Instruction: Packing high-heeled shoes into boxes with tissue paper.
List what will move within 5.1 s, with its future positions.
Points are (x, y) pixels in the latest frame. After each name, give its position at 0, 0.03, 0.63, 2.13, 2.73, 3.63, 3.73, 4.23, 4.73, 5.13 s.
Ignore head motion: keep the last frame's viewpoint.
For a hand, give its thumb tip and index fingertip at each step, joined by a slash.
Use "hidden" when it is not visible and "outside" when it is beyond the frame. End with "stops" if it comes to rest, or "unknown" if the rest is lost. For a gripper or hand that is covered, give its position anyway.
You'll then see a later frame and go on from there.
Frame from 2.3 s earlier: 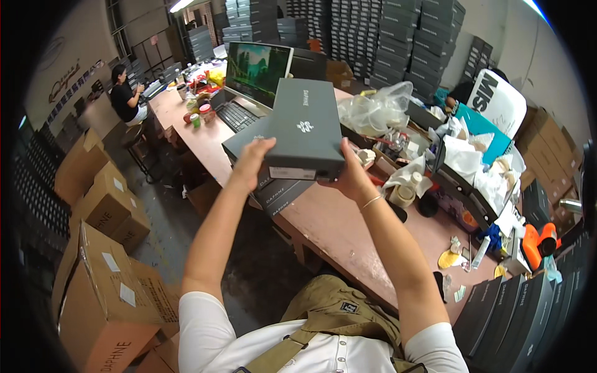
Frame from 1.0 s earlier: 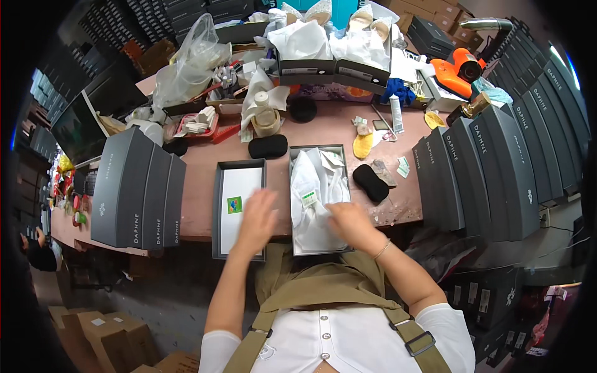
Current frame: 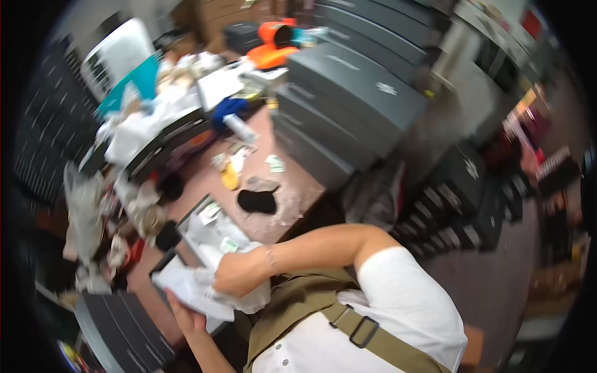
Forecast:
sparkly silver high-heeled shoe: hidden hidden hidden (189, 273) (240, 259) (235, 291) (236, 292) (238, 294) (264, 298) (267, 276)
white fabric shoe bag: (205, 287) (205, 286) (154, 277) (164, 285) (159, 300) (181, 290) stops
bluish white tissue paper: hidden hidden hidden hidden (209, 269) (195, 269) (198, 271) (200, 268) (300, 221) (372, 207)
left hand: (166, 289)/(181, 270) (168, 288)/(183, 271) (136, 315)/(140, 291) (122, 271)/(133, 263) (117, 321)/(117, 306) (203, 291)/(218, 271) (204, 292)/(220, 273) (206, 285)/(234, 269) (238, 276)/(276, 291) (247, 253)/(281, 267)
right hand: (240, 290)/(239, 281) (237, 288)/(237, 280) (214, 287)/(204, 252) (312, 245)/(305, 237) (268, 262)/(258, 248) (221, 280)/(214, 278) (225, 280)/(216, 277) (223, 271)/(201, 262) (338, 214)/(338, 204) (378, 217)/(379, 212)

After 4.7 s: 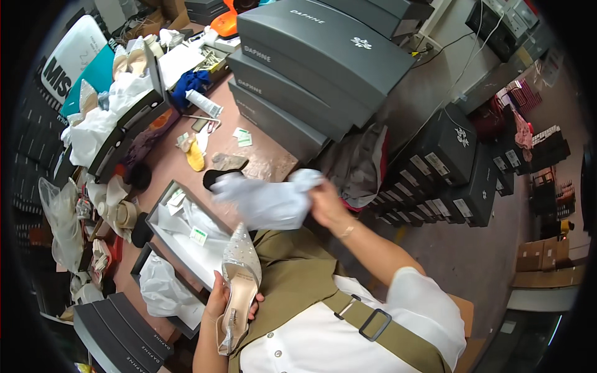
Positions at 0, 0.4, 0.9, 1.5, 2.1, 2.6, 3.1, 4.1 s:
sparkly silver high-heeled shoe: (239, 289) (240, 265) (248, 257) (232, 238) (205, 274) (193, 307) (206, 326) (207, 322)
bluish white tissue paper: (266, 200) (347, 173) (349, 170) hidden hidden hidden hidden hidden
left hand: (209, 270)/(251, 280) (213, 245)/(251, 254) (216, 238)/(255, 247) (204, 247)/(232, 225) (198, 290)/(206, 262) (191, 300)/(218, 298) (217, 320)/(237, 311) (216, 321)/(214, 305)
right hand: (306, 187)/(305, 176) (355, 183)/(356, 177) (355, 180)/(354, 178) (247, 262)/(227, 235) (192, 285)/(188, 276) (187, 274)/(166, 247) (213, 300)/(183, 283) (220, 297)/(193, 286)

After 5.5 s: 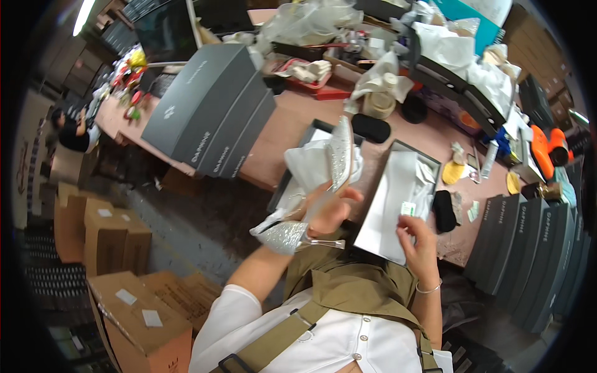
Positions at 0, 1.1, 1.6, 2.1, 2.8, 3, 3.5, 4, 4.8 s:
sparkly silver high-heeled shoe: (319, 194) (321, 172) stops
sparkly silver high-heeled shoe: hidden hidden hidden (387, 180) (444, 203) (386, 231) (363, 239) (357, 234) (375, 214)
white fabric shoe bag: (403, 198) (433, 191) (382, 179) (356, 215) (412, 185) stops
bluish white tissue paper: hidden hidden hidden hidden (452, 165) (412, 188) (429, 202) (404, 186) (404, 203)
left hand: (329, 182)/(356, 195) (382, 218)/(380, 210) (356, 217)/(369, 210) (326, 240)/(336, 209) (403, 197)/(413, 205) (375, 201)/(396, 212) (361, 204)/(375, 221) (361, 218)/(382, 231) (352, 209)/(367, 194)
right hand: (400, 231)/(402, 219) (440, 187)/(436, 165) (412, 200)/(412, 190) (431, 238)/(431, 201) (432, 262)/(450, 233) (404, 241)/(408, 228) (437, 215)/(430, 195) (438, 187)/(437, 178) (349, 199)/(363, 184)

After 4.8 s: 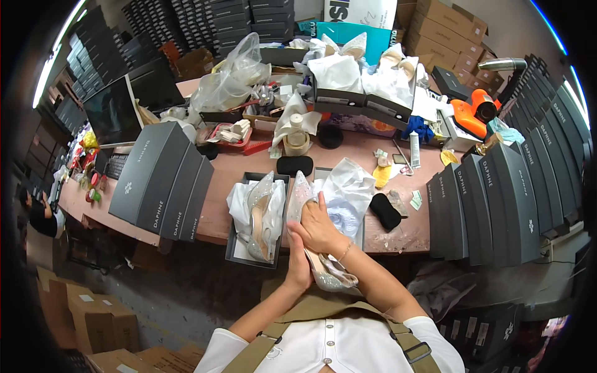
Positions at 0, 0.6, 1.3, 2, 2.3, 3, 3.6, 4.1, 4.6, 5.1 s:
sparkly silver high-heeled shoe: (261, 216) (261, 216) (261, 216) (261, 216) (261, 216) (258, 208) (307, 227) (331, 242) (327, 242) (334, 243)
sparkly silver high-heeled shoe: (315, 233) (311, 267) (281, 242) (247, 232) (209, 232) (195, 241) (259, 233) (279, 229) (274, 233) (265, 230)
left hand: (291, 233)/(304, 219) (273, 213)/(288, 215) (267, 253)/(287, 250) (257, 263)/(269, 273) (242, 257)/(261, 253) (226, 259)/(247, 254) (267, 249)/(288, 242) (276, 251)/(284, 247) (273, 256)/(275, 249) (276, 259)/(271, 245)
right hand: (288, 227)/(298, 212) (276, 263)/(285, 242) (297, 265)/(292, 268) (281, 256)/(277, 226) (276, 257)/(271, 235) (263, 243)/(257, 232) (308, 261)/(305, 230) (339, 274)/(344, 238) (338, 277)/(342, 243) (335, 275)/(350, 236)

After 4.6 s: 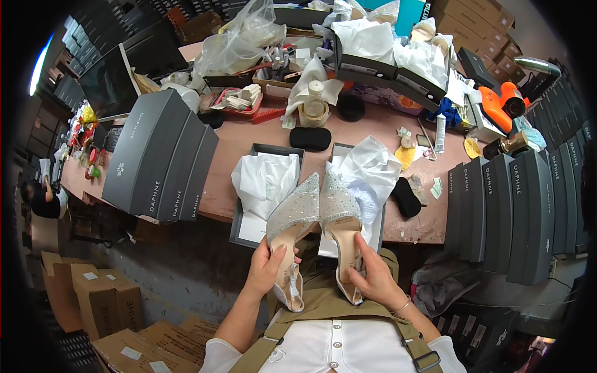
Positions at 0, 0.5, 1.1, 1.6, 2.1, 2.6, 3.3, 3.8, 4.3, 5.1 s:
sparkly silver high-heeled shoe: (342, 231) (350, 233) (386, 212) (357, 231) (352, 231) (319, 203) (305, 211) (303, 230) stops
sparkly silver high-heeled shoe: (290, 239) (292, 234) (283, 220) (303, 237) (305, 237) (252, 192) (266, 158) stops
white fabric shoe bag: (367, 177) (367, 177) (367, 177) (367, 177) (367, 177) (367, 177) (367, 177) (346, 197) (397, 212) (397, 212)
bluish white tissue paper: (365, 202) (365, 202) (365, 202) (365, 202) (365, 202) (365, 202) (350, 187) (318, 167) (304, 172) (349, 200)
left hand: (283, 246)/(286, 236) (287, 251)/(281, 234) (273, 232)/(271, 219) (311, 258)/(318, 278) (313, 251)/(320, 276) (258, 189)/(265, 190) (303, 211)/(290, 186) (294, 150)/(290, 146) (255, 142)/(255, 141) (303, 187)/(311, 182)
right hand: (352, 272)/(360, 235) (349, 268)/(369, 228) (363, 242)/(362, 218) (349, 275)/(333, 263) (345, 270)/(330, 264) (311, 232)/(312, 226) (360, 203)/(365, 191) (356, 224)/(350, 215) (376, 209)/(373, 196) (380, 189)/(367, 198)

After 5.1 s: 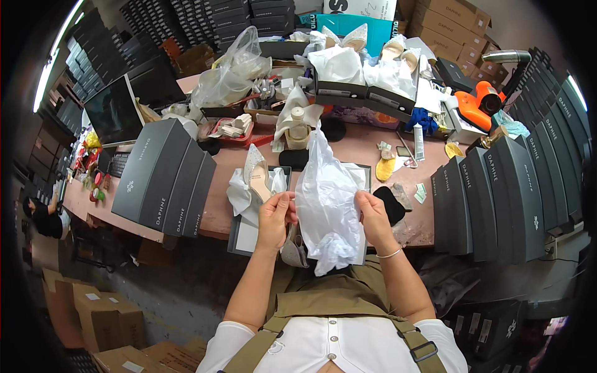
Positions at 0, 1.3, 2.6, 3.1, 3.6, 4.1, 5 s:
bluish white tissue paper: (328, 205) (373, 209) (453, 279) (444, 299) (400, 231) (393, 230) (378, 214)
small crumpled white tissue paper: hidden hidden hidden hidden (446, 283) (467, 292) (407, 225)
left hand: (289, 197)/(296, 194) (347, 206)/(333, 149) (323, 201)/(328, 186) (399, 285)/(415, 268) (357, 214)/(362, 199) (348, 211)/(357, 191) (341, 218)/(340, 211)
right hand: (356, 194)/(346, 204) (383, 201)/(379, 207) (439, 282)/(432, 268) (417, 292)/(421, 282) (448, 290)/(456, 281) (460, 309)/(460, 306) (396, 237)/(417, 219)

